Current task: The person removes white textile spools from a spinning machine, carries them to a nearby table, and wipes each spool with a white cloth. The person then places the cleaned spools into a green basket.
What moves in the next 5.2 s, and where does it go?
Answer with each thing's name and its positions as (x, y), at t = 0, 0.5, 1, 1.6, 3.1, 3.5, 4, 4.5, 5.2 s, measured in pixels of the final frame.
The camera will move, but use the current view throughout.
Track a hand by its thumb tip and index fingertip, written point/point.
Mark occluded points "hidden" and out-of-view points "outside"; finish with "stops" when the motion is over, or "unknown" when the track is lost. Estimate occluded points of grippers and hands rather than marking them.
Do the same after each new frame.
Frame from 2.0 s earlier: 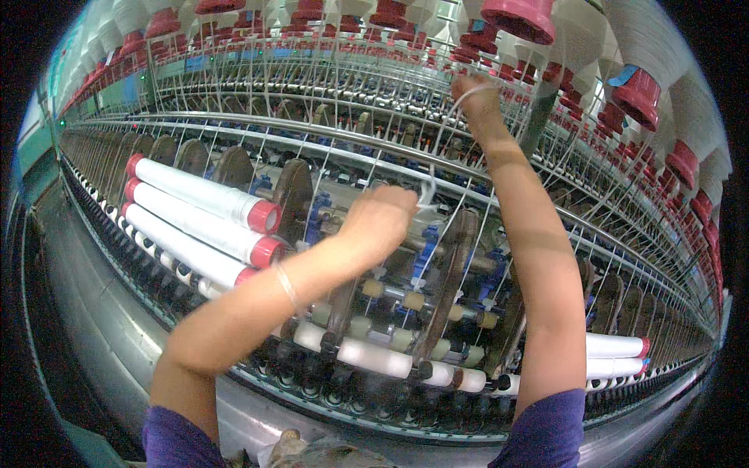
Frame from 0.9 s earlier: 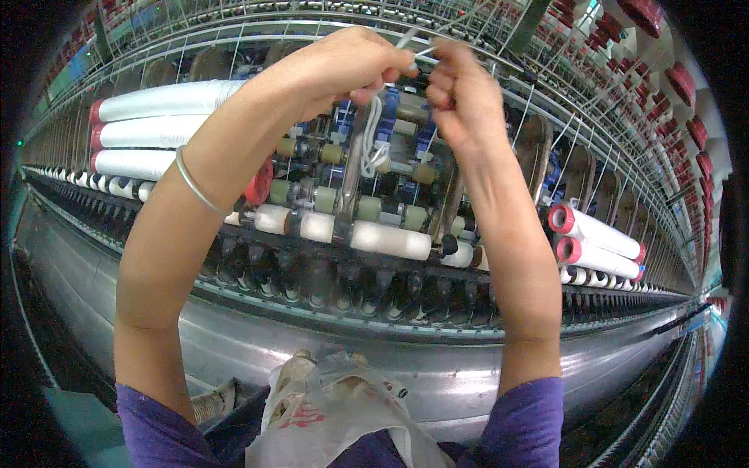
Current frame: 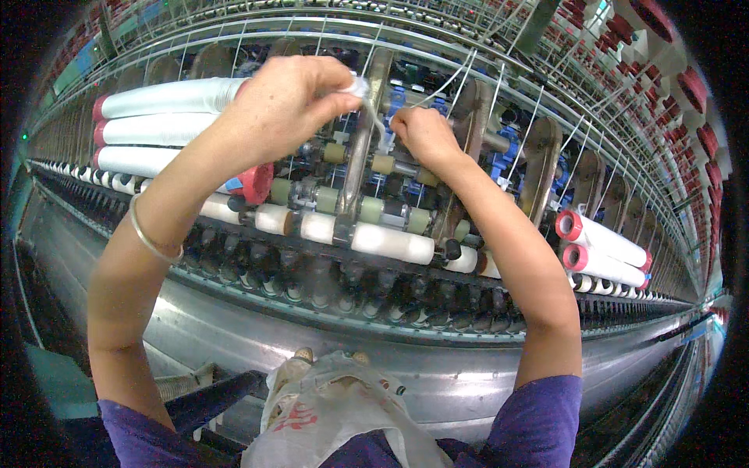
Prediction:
white roving bobbin with red core: (606, 240) (606, 240) (606, 240) (606, 240) (606, 240) (606, 240) (606, 240) (600, 240) (289, 113)
white roving bobbin with pink core and blue tape: (607, 268) (607, 268) (607, 268) (607, 268) (607, 268) (607, 268) (607, 268) (600, 267) (363, 143)
loose piece of white roving: (363, 94) (244, 327) hidden hidden hidden hidden hidden hidden hidden
left hand: (349, 103)/(338, 100) (201, 329)/(231, 316) (326, 401)/(328, 403) (267, 413)/(269, 412) (153, 341)/(159, 338) (234, 394)/(241, 386) (309, 401)/(320, 379) (345, 372)/(341, 351) (143, 256)/(157, 237)
right hand: (398, 125)/(401, 129) (394, 131)/(396, 138) (398, 141)/(401, 144) (445, 135)/(447, 112) (171, 352)/(175, 341) (286, 446)/(305, 441) (460, 394)/(514, 378) (613, 262)/(617, 237) (468, 196)/(437, 69)

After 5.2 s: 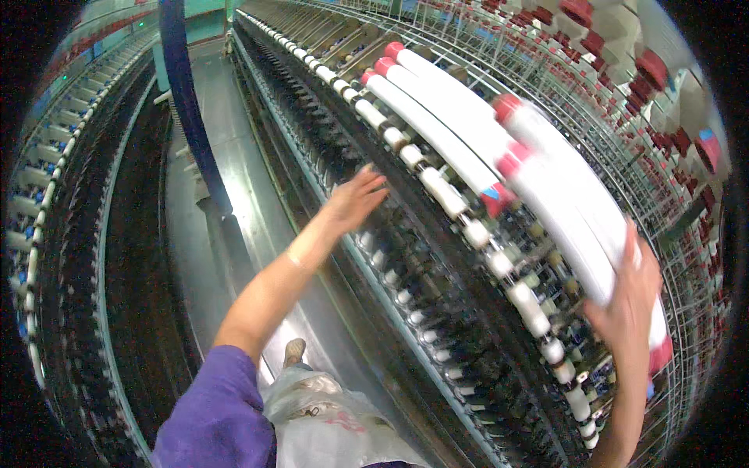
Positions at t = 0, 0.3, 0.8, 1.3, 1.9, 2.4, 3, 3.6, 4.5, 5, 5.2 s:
white roving bobbin with red core: (585, 199) (468, 85) (364, 55) (200, 115) (247, 82) (223, 59) (196, 49) (203, 37) (208, 28) (206, 24) (209, 21)
white roving bobbin with pink core and blue tape: (573, 240) (456, 110) (363, 80) (195, 126) (240, 86) (217, 58) (194, 44) (199, 34) (204, 24) stops
white roving bobbin with red core and blue tape: (439, 138) (433, 133) (339, 91) (183, 140) (230, 94) (209, 63) (189, 50) (195, 38) (201, 25) stops
left hand: (361, 172)/(373, 174) (428, 125)/(444, 123) (364, 92)/(400, 113) (192, 130)/(203, 140) (235, 81)/(238, 91) (214, 55)/(214, 59) (192, 45)/(189, 50) (198, 34)/(197, 37) (204, 24)/(203, 26) stops
right hand: (604, 303)/(636, 225) (477, 131)/(485, 73) (371, 72)/(373, 56) (201, 121)/(210, 118) (245, 87)/(248, 92) (219, 61)/(224, 61) (198, 45)/(196, 49) (201, 35)/(203, 38) (205, 25)/(209, 28) stops

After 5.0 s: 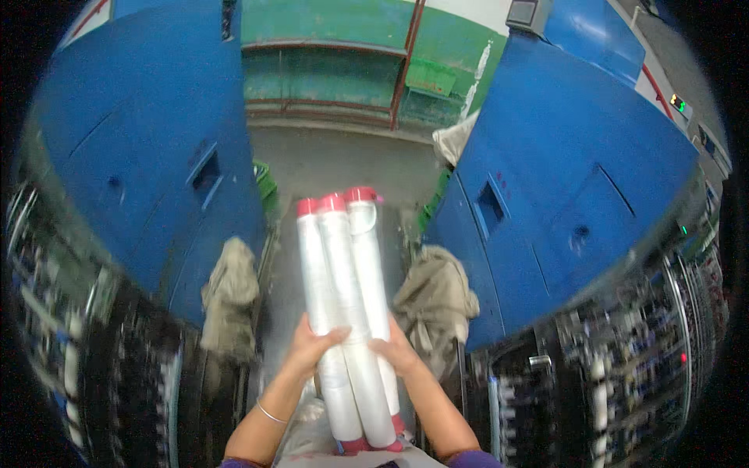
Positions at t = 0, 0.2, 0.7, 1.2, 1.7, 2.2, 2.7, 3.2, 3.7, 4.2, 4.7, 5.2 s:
white roving bobbin with red core: (374, 304) (397, 228) (402, 127) (422, 102) (408, 77) (401, 59) (396, 51) (392, 54) (389, 33) (385, 52) (382, 59) (387, 44)
white roving bobbin with pink core and blue tape: (352, 322) (378, 238) (391, 132) (412, 105) (403, 80) (396, 61) (391, 50) (382, 54) stops
white roving bobbin with red core and blue tape: (323, 322) (354, 245) (374, 140) (401, 110) (393, 86) (388, 64) (383, 50) (376, 60) (380, 55) (384, 50) stops
left hand: (351, 331)/(336, 309) (375, 230)/(365, 220) (393, 124)/(387, 125) (411, 98)/(409, 98) (397, 80)/(401, 85) (391, 57)/(394, 60) (388, 43)/(390, 47) (382, 49)/(379, 51) (398, 40)/(400, 39) (384, 48)/(378, 45) (383, 57)/(375, 54) (379, 31)/(381, 35)
right hand: (366, 345)/(375, 306) (385, 253)/(393, 233) (396, 138)/(398, 141) (413, 111)/(417, 113) (407, 77)/(408, 78) (397, 56)/(398, 59) (392, 45)/(391, 50) (390, 55)/(393, 54) (395, 43)/(389, 44) (404, 80)/(403, 82) (404, 72)/(404, 74) (400, 51)/(397, 51)

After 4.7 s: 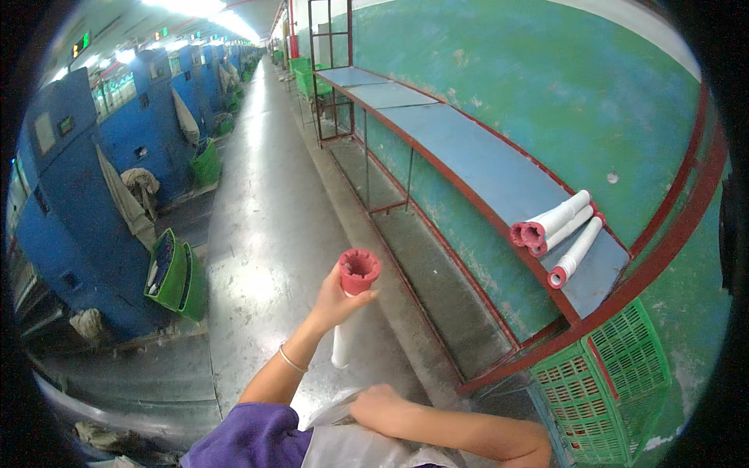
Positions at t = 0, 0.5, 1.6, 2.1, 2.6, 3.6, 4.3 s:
white roving bobbin with red core: (350, 307) (405, 254) (441, 331) (419, 342) (419, 343) (421, 348) (511, 369)
small thin knife: hidden (449, 319) (483, 278) (430, 367) (424, 382) (424, 376) (484, 404)
wad of white fibre: hidden hidden hidden (442, 337) (435, 353) (422, 361) (433, 412)
left hand: (374, 294)/(361, 259) (373, 144)/(418, 166) (489, 234)/(491, 252) (439, 316)/(450, 321) (424, 333)/(437, 342) (421, 341)/(433, 351) (429, 425)/(446, 409)
right hand: (366, 422)/(369, 420) (448, 339)/(442, 323) (473, 308)/(484, 285) (418, 391)/(435, 368) (415, 403)/(431, 381) (413, 401)/(428, 379) (485, 408)/(492, 403)

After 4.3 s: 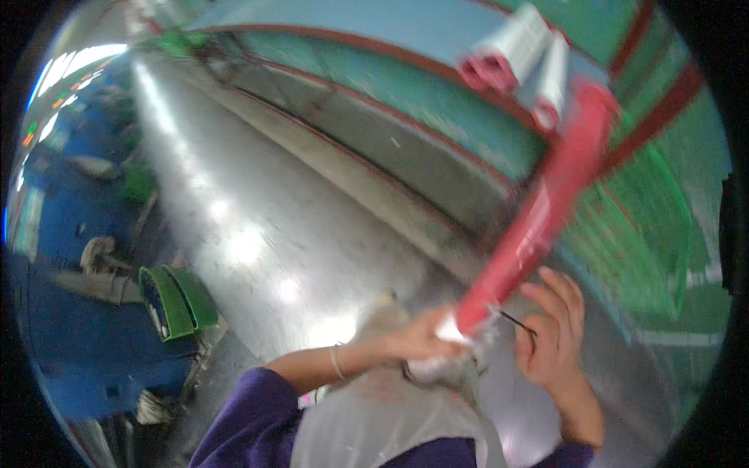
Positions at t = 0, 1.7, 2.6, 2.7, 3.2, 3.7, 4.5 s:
white roving bobbin with red core: (527, 240) (459, 246) (695, 198) (698, 187) (624, 208) stops
white roving bobbin with pink core and blue tape: (513, 49) (513, 49) (513, 49) (513, 49) (504, 40) outside (390, 189)
small thin knife: (515, 323) hidden hidden hidden hidden hidden (431, 54)
wad of white fibre: (459, 333) (408, 123) (390, 311) hidden hidden hidden hidden
left hand: (461, 353)/(472, 323) (432, 122)/(420, 107) (387, 319)/(394, 309) (389, 322)/(388, 313) (378, 342)/(383, 326) (418, 1)/outside (317, 19)/(396, 13)
right hand: (519, 328)/(526, 319) (486, 279)/(475, 298) (712, 269)/(709, 270) (712, 219)/(710, 210) (473, 49)/(480, 50) unknown

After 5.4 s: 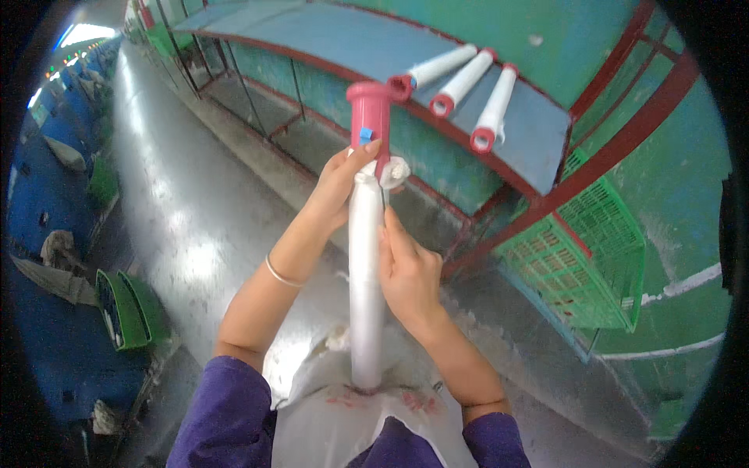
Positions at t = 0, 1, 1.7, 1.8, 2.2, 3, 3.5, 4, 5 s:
white roving bobbin with pink core and blue tape: (366, 240) (439, 244) (422, 243) (419, 259) (422, 292) (581, 237) stops
white roving bobbin with red core: (494, 108) (494, 108) (494, 108) (494, 108) (494, 108) (496, 105) (486, 140) (384, 224) (375, 247)
small thin knife: (384, 199) hidden hidden hidden hidden (482, 96) (465, 133) (436, 195) (390, 203)
wad of white fibre: (392, 173) (363, 216) (338, 148) (369, 137) (398, 136) hidden hidden hidden hidden
left hand: (369, 140)/(383, 149) (338, 155)/(356, 184) (361, 142)/(336, 127) (376, 133)/(357, 118) (388, 133)/(395, 125) (352, 336)/(347, 329) (317, 221)/(321, 215) (367, 92)/(398, 116) (378, 150)/(391, 162)
right hand: (382, 236)/(386, 209) (496, 241)/(499, 240) (454, 269)/(437, 287) (449, 283)/(435, 305) (458, 325)/(446, 323) (482, 107)/(485, 114) (487, 201)/(483, 205) (437, 217)/(429, 215) (391, 235)/(397, 210)

